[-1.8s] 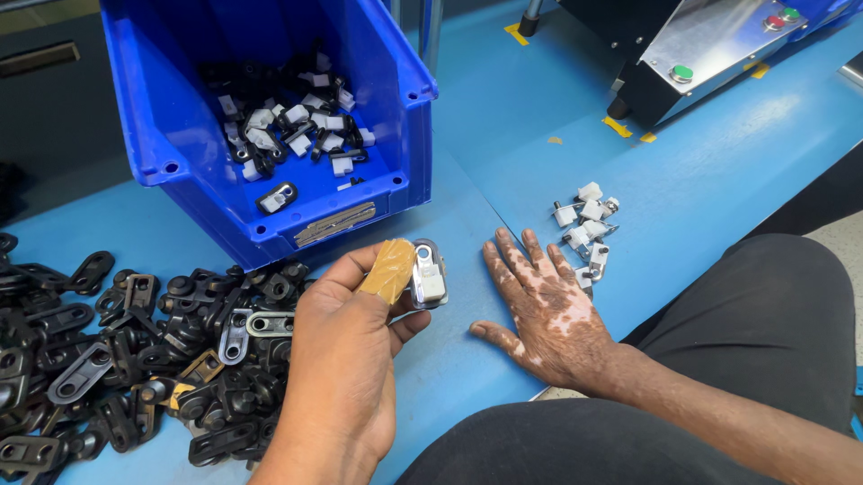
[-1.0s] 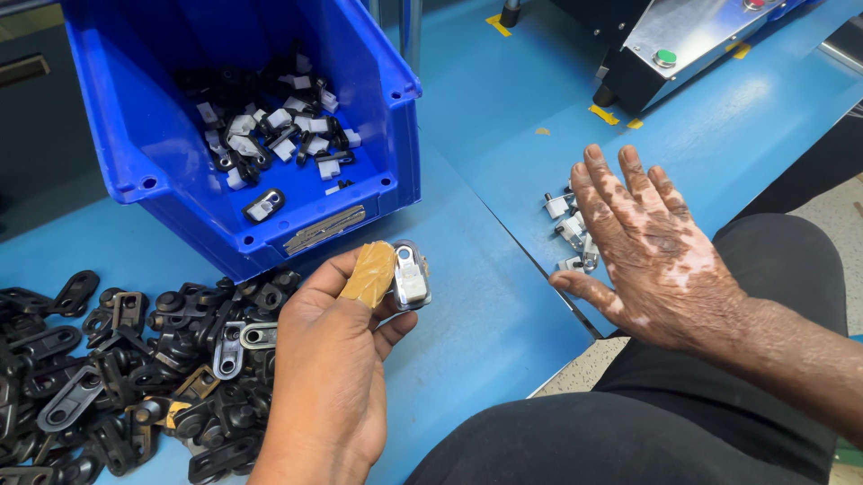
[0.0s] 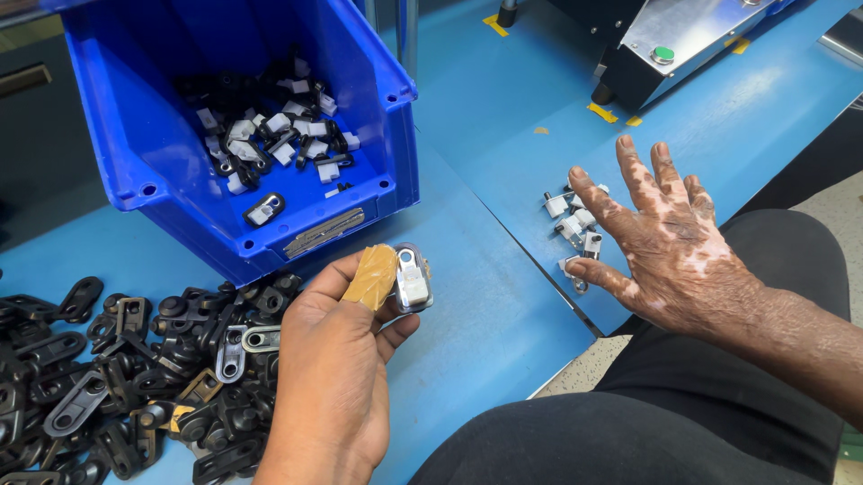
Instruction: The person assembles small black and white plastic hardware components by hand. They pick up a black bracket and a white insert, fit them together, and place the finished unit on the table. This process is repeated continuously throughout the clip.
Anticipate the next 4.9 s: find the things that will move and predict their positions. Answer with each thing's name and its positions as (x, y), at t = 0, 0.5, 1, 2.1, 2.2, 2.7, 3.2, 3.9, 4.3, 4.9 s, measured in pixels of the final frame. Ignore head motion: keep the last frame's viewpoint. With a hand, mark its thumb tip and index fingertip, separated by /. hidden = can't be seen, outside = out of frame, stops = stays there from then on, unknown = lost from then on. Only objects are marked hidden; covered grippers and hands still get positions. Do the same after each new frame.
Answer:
black bracket with white insert: (428, 277) (449, 275) (495, 267) (502, 235) (488, 253) (487, 259) (493, 249) (491, 239) (502, 223) (526, 208)
right hand: (577, 271)/(569, 182) (534, 296)/(540, 185) (484, 312)/(482, 225) (482, 300)/(505, 188) (476, 312)/(495, 188) (472, 319)/(489, 188) (480, 311)/(500, 189) (507, 255)/(495, 214) (521, 248)/(520, 216) (538, 249)/(546, 197)

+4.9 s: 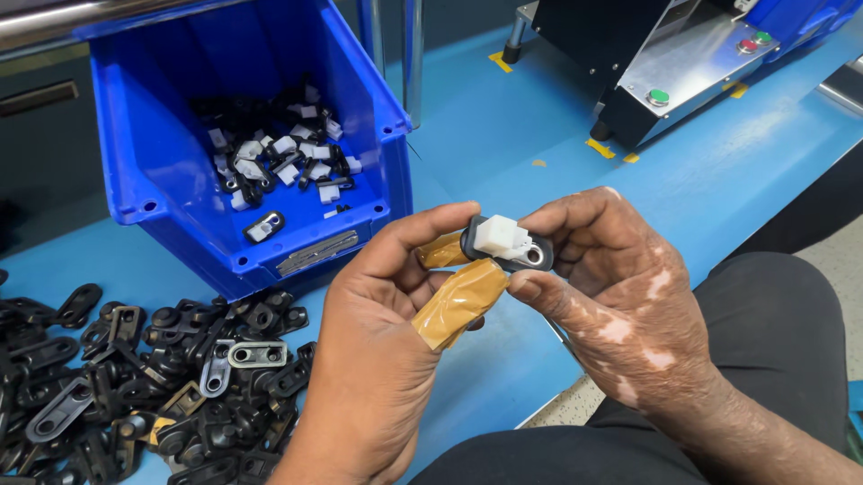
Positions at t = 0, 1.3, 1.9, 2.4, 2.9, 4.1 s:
black oval bracket: hidden hidden (412, 336) (400, 357) (402, 322) (432, 284)
white plastic insert: hidden (549, 321) (499, 334) (492, 336) (415, 295) (443, 265)
left hand: (494, 292)/(474, 214) (356, 347)/(351, 339) (382, 314)/(398, 319) (374, 357)/(391, 316) (371, 318)/(400, 320) (410, 288)/(410, 268)
right hand: (518, 283)/(528, 232) (543, 338)/(541, 315) (490, 351)/(482, 325) (493, 348)/(483, 314) (425, 311)/(417, 278) (440, 306)/(458, 245)

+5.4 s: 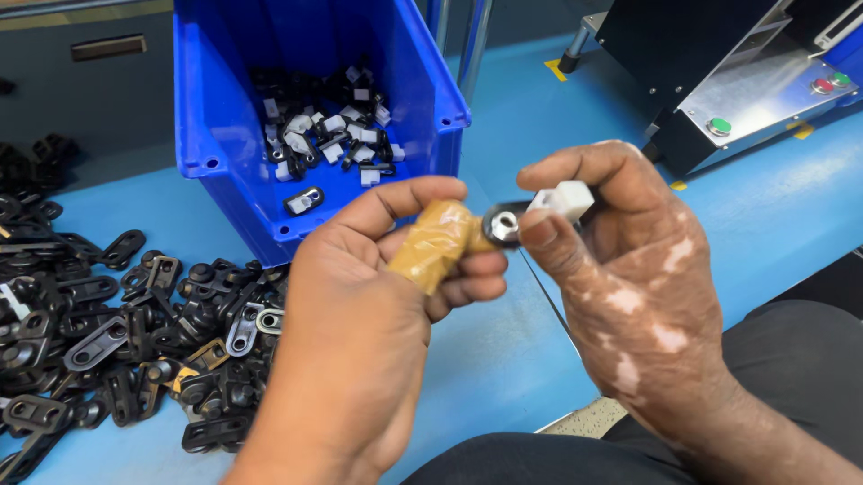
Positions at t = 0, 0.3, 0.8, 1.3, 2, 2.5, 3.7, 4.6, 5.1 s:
black oval bracket: (519, 222) (517, 216) (489, 238) (500, 266) (433, 224) hidden hidden hidden hidden
white plastic insert: (564, 202) (571, 214) (503, 264) (506, 293) (453, 218) hidden hidden hidden hidden
black oval bracket: hidden hidden hidden hidden hidden (342, 331) (462, 311) (485, 290) (477, 277)
white plastic insert: hidden hidden hidden hidden hidden (613, 284) (509, 289) (506, 274) (498, 252)
left hand: (466, 232)/(463, 200) (482, 234)/(467, 187) (445, 249)/(447, 200) (469, 277)/(484, 207) (417, 342)/(410, 337) (325, 320)/(332, 295) (443, 285)/(457, 286) (473, 292)/(482, 287) (455, 280)/(464, 234)
right hand: (530, 224)/(536, 185) (514, 225)/(525, 209) (476, 314)/(516, 242) (457, 338)/(533, 256) (442, 273)/(465, 229) (585, 283)/(630, 251) (506, 309)/(492, 285) (517, 293)/(507, 268) (500, 287)/(516, 241)

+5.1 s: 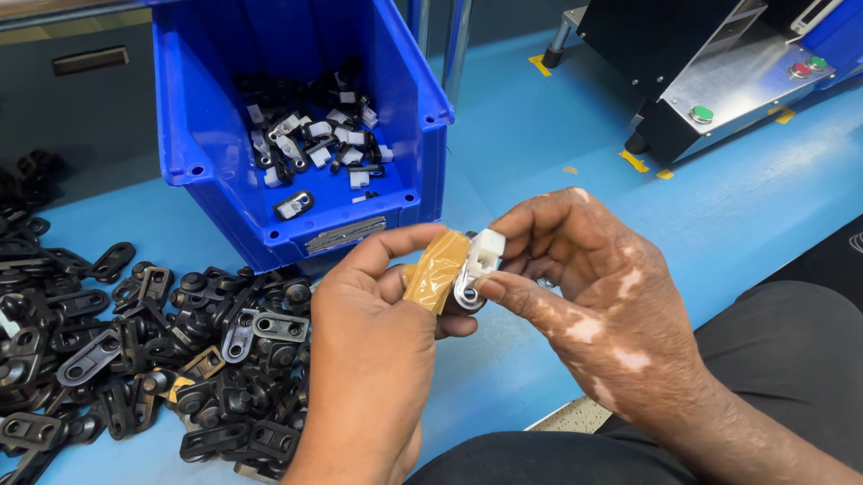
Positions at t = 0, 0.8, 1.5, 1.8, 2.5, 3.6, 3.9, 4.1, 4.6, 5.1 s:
black oval bracket: (467, 276) (500, 257) (533, 246) (515, 225) (512, 234) (498, 272) (281, 139) (336, 178) stops
white plastic insert: (485, 251) (513, 224) (566, 242) (557, 225) (534, 256) (511, 287) (392, 209) (334, 171) stops
black oval bracket: hidden hidden hidden hidden hidden hidden (375, 359) (375, 359) (394, 323) (409, 294)
white plastic insert: hidden hidden hidden hidden hidden hidden hidden hidden (518, 250) (476, 285)
left hand: (445, 280)/(452, 233) (480, 255)/(470, 231) (499, 249)/(473, 204) (480, 251)/(457, 204) (473, 234)/(472, 177) (464, 259)/(487, 244) (313, 224)/(337, 222) (385, 353)/(376, 319) (366, 376)/(377, 337) (391, 333)/(406, 284)
right hand: (489, 285)/(503, 238) (511, 257)/(538, 202) (508, 263)/(523, 222) (512, 250)/(519, 219) (509, 301)/(557, 229) (479, 348)/(515, 251) (543, 251)/(559, 203) (553, 263)/(576, 232) (516, 276)/(523, 228) (480, 296)/(473, 263)

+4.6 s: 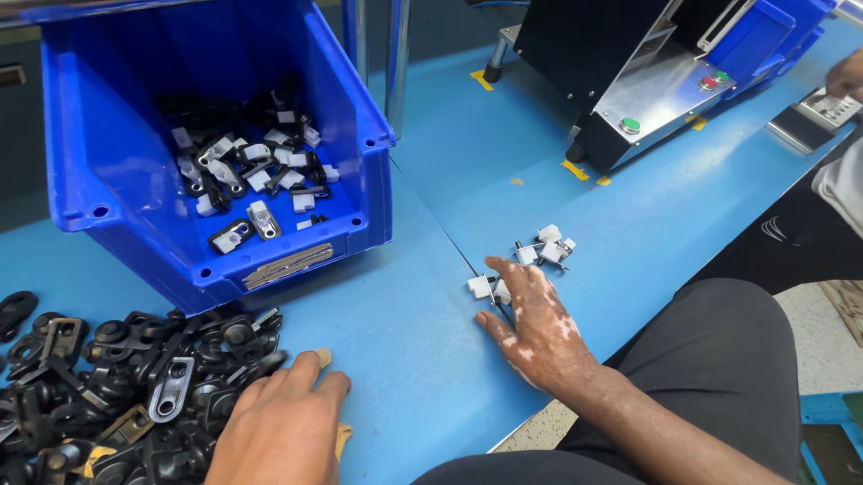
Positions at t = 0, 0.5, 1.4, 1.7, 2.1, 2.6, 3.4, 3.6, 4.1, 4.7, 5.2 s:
black oval bracket: (342, 394) (360, 355) (407, 328) (410, 326) (422, 314) (431, 325) (439, 312) (450, 318) (464, 293) (469, 295) (477, 302)
white plastic insert: (480, 287) (438, 330) (452, 308) (458, 305) (461, 303) (510, 251) (470, 300) (475, 306) (480, 264) (494, 268) (508, 269)
left hand: (323, 433)/(335, 387) (347, 388)/(363, 332) (385, 353)/(395, 309) (394, 339)/(400, 316) (407, 354)/(415, 314) (417, 324)/(433, 310) (412, 298)/(444, 311) (422, 313)/(449, 315) (448, 313)/(456, 253) (442, 288)/(449, 251) (449, 284)/(439, 249)
right hand: (479, 315)/(484, 264) (442, 340)/(434, 305) (452, 329)/(444, 306) (453, 316)/(441, 302) (461, 310)/(449, 297) (506, 272)/(510, 248) (481, 320)/(474, 291) (487, 326)/(475, 293) (480, 284)/(477, 257) (487, 299)/(509, 253) (481, 290)/(497, 243)

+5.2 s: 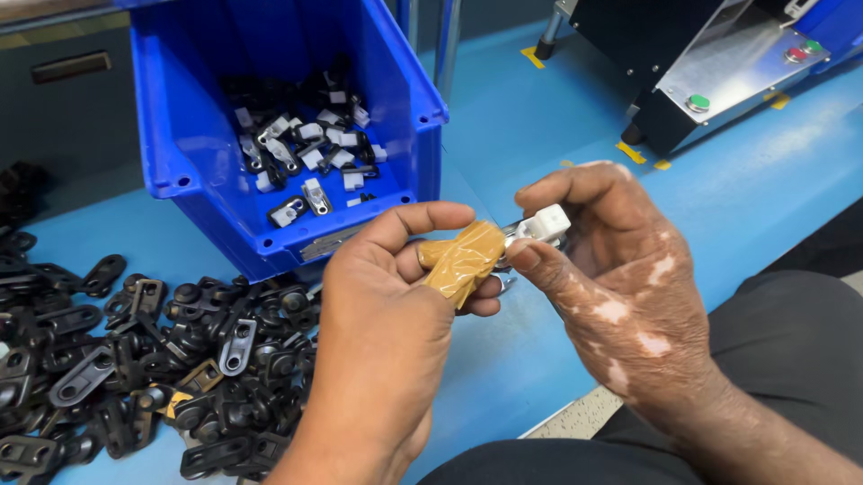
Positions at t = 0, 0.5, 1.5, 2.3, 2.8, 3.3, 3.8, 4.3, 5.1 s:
black oval bracket: (519, 242) (493, 222) (497, 260) hidden hidden hidden hidden hidden hidden
white plastic insert: (545, 225) (538, 219) (505, 282) hidden hidden hidden hidden hidden hidden
black oval bracket: hidden hidden hidden (309, 303) (427, 327) (429, 294) (444, 260) (466, 260) (513, 220)
white plastic insert: (502, 280) (502, 280) (502, 280) (502, 280) (470, 282) (456, 294) (462, 238) (496, 231) (558, 216)
left hand: (481, 242)/(470, 208) (453, 250)/(445, 211) (451, 293)/(448, 206) (280, 334)/(282, 295) (395, 348)/(422, 299) (407, 285)/(441, 288) (435, 284)/(422, 223) (444, 247)/(439, 227) (467, 244)/(448, 199)
right hand: (516, 247)/(534, 199) (501, 245)/(503, 220) (470, 334)/(525, 255) (473, 304)/(470, 257) (469, 307)/(465, 275) (468, 312)/(455, 274) (468, 278)/(468, 220) (485, 266)/(515, 215) (505, 244)/(521, 208)

